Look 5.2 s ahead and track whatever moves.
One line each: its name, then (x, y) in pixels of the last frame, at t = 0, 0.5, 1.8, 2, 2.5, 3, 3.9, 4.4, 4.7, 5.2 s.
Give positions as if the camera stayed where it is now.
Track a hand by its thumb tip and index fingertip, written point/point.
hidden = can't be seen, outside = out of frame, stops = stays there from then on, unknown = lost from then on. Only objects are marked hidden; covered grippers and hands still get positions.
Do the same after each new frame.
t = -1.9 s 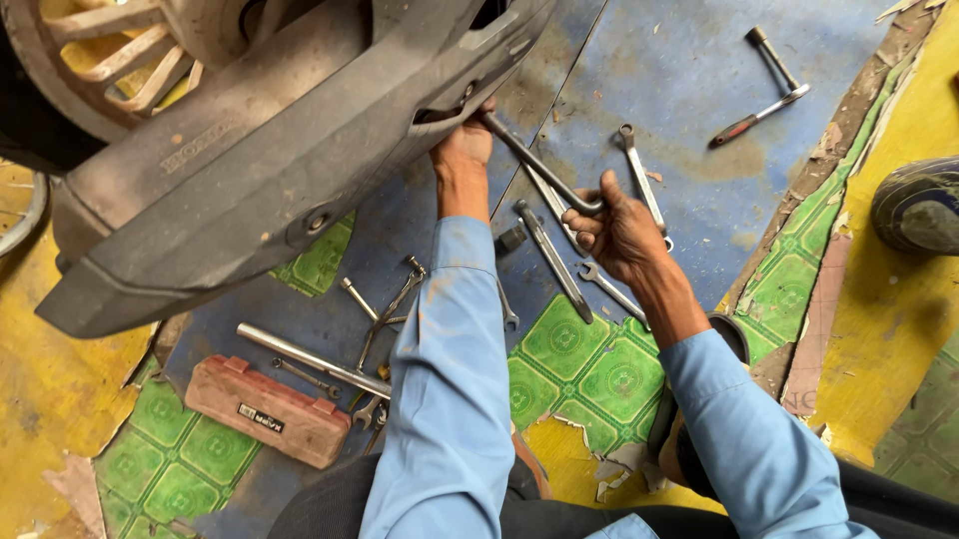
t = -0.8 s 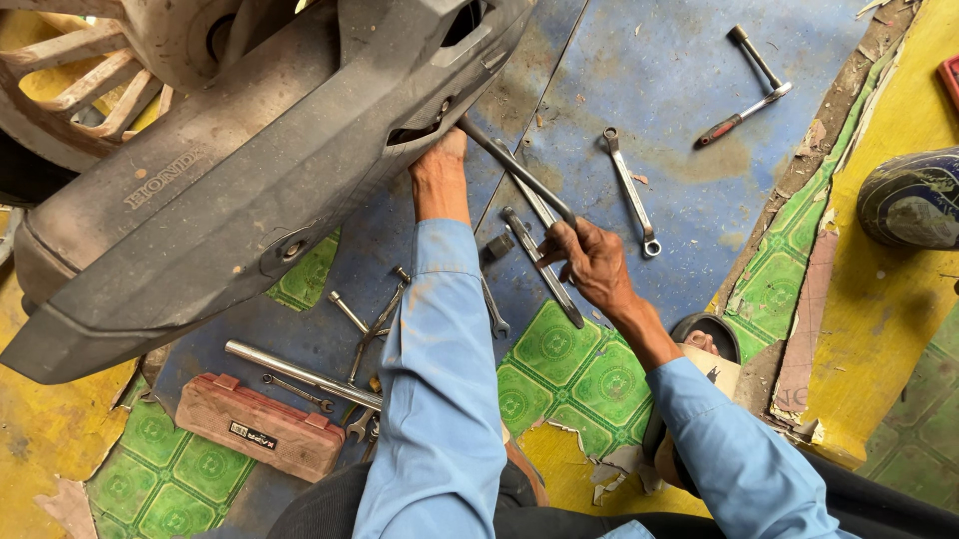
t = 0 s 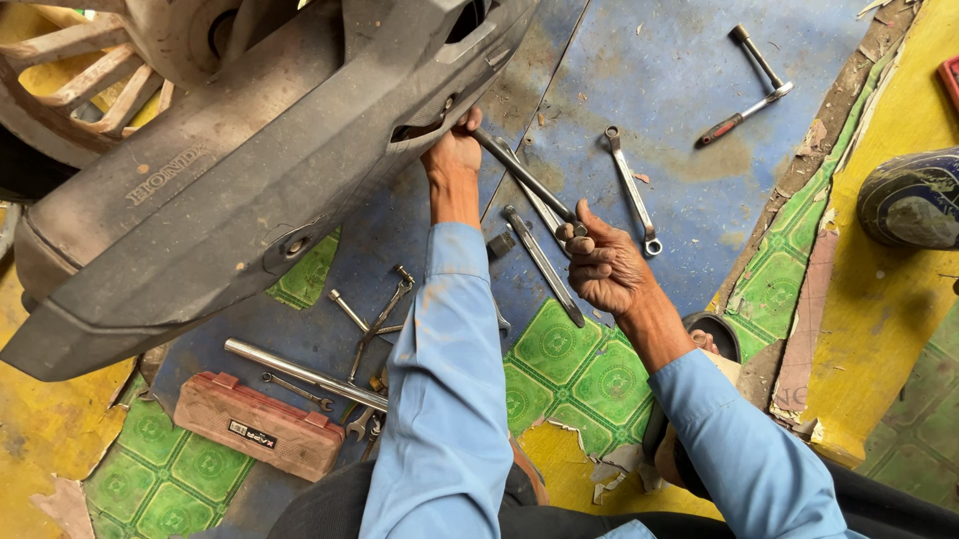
left hand: (430, 81)/(439, 91) (432, 78)/(437, 95) (429, 84)/(440, 91) (430, 82)/(440, 96) (422, 84)/(431, 96) (424, 81)/(432, 84) (439, 98)/(460, 100) (437, 97)/(454, 101) (436, 97)/(449, 95) (427, 92)/(439, 96)
right hand: (588, 199)/(575, 226) (563, 246)/(567, 208) (578, 202)/(570, 220) (574, 198)/(561, 223) (555, 233)/(572, 217) (565, 220)/(551, 250) (584, 195)/(588, 228) (572, 210)/(567, 210) (583, 199)/(573, 219) (577, 189)/(577, 209)

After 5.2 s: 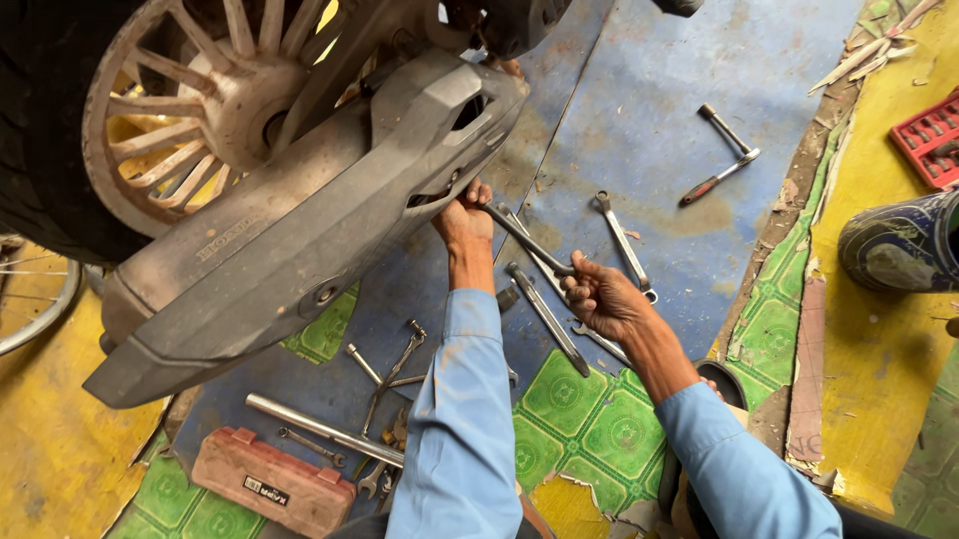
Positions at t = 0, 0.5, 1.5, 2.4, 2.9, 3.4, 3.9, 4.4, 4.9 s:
L-shaped metal socket wrench: (527, 244) (522, 242) (515, 234) stops
left hand: (438, 168)/(449, 171) (439, 168)/(447, 173) (430, 166)/(438, 169) (455, 183)/(473, 182) (459, 181)/(471, 180) (455, 182)/(475, 170) (456, 183)/(473, 174) (463, 179)/(468, 179) (464, 177)/(463, 179)
right hand: (575, 247)/(577, 265) (551, 283)/(579, 257) (566, 261)/(563, 290) (569, 284)/(564, 263) (581, 242)/(568, 266) (577, 236)/(567, 259) (558, 256)/(555, 275) (549, 274)/(546, 288) (556, 257)/(554, 283)

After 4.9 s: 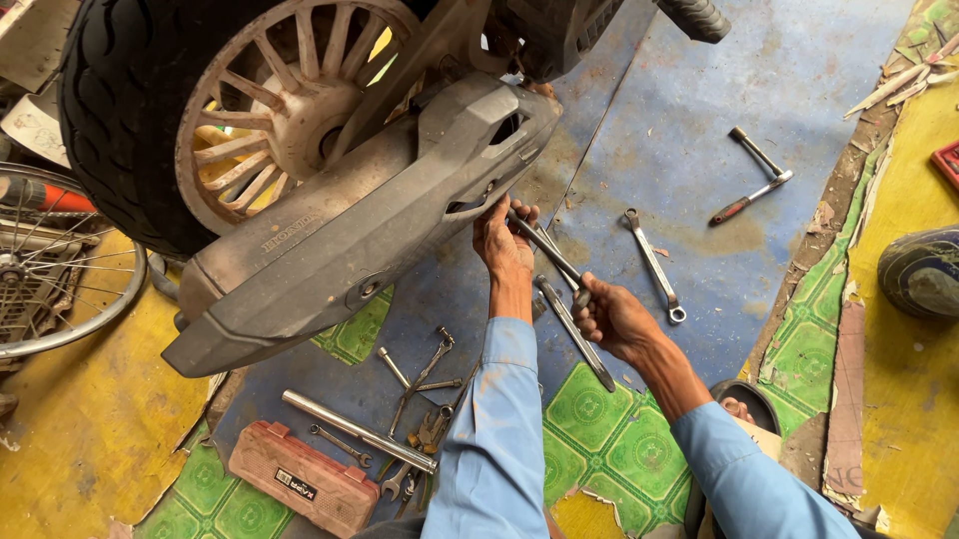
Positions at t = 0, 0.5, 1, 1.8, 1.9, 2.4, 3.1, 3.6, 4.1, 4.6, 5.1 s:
L-shaped metal socket wrench: (547, 250) (550, 251) (532, 229) (531, 231) (530, 230) (532, 238) (538, 248) (537, 247) (543, 250) stops
left hand: (500, 194)/(498, 196) (496, 200)/(511, 190) (497, 196)/(513, 190) (490, 202)/(512, 186) (490, 203)/(512, 186) (492, 202)/(509, 195) (500, 202)/(508, 201) (502, 200)/(510, 199) (498, 199)/(505, 199) (479, 189)/(491, 187) (478, 189)/(489, 190)
right hand: (587, 273)/(585, 298) (585, 260)/(594, 289) (538, 267)/(545, 227) (534, 231)/(539, 238) (533, 230)/(534, 238) (513, 239)/(523, 238) (540, 266)/(555, 260) (544, 324)/(550, 252) (569, 262)/(562, 263) (590, 226)/(568, 266) (565, 288)/(574, 269)

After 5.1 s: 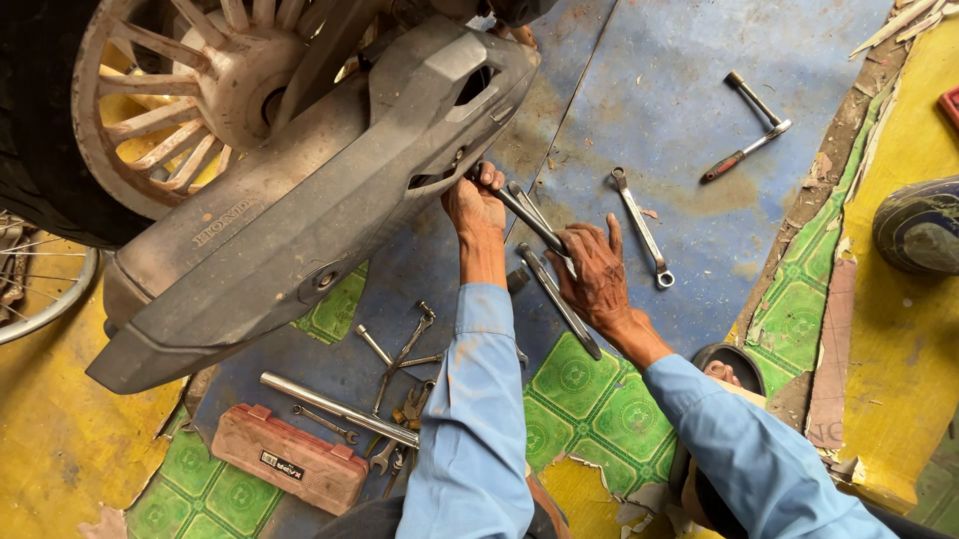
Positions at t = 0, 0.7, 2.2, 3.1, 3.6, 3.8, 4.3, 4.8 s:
left hand: (451, 147)/(463, 148) (444, 143)/(459, 140) (467, 146)/(456, 150) (430, 140)/(443, 140) (426, 141)/(439, 133) (428, 137)/(438, 126) (452, 142)/(466, 134) (471, 158)/(490, 153)
right hand: (547, 253)/(556, 232) (554, 238)/(537, 251) (562, 200)/(553, 245) (552, 258)/(566, 232) (555, 254)/(559, 255) (564, 241)/(549, 262) (565, 226)/(566, 247) (571, 228)/(553, 255)

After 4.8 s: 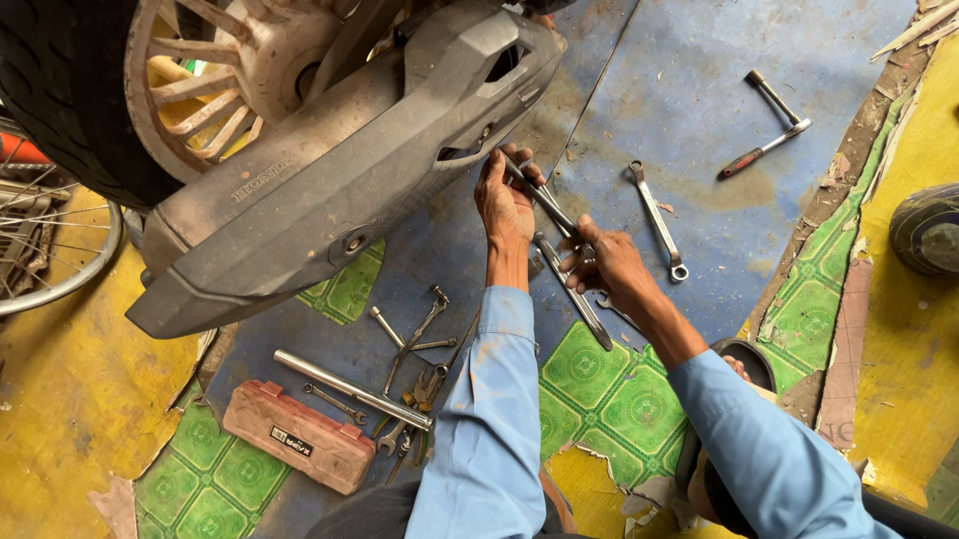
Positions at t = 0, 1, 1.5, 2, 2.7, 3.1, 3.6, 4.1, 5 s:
right hand: (586, 220)/(567, 247) (607, 203)/(587, 229) (588, 222)/(579, 241) (569, 250)/(595, 234) (569, 247)/(591, 236) (566, 240)/(557, 266) (583, 224)/(586, 249) (580, 262)/(575, 231) (601, 207)/(575, 234)

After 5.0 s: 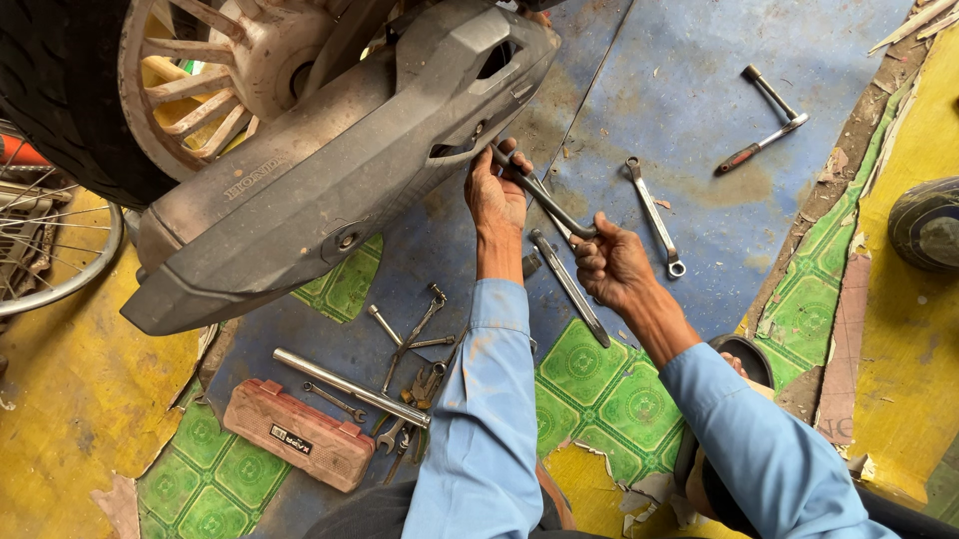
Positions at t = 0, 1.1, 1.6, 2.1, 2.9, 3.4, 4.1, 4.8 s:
right hand: (599, 205)/(573, 232) (563, 247)/(572, 264) (581, 229)/(576, 252) (568, 264)/(576, 227) (596, 209)/(572, 234) (566, 236)/(594, 221) (572, 243)/(559, 274) (593, 228)/(568, 259)

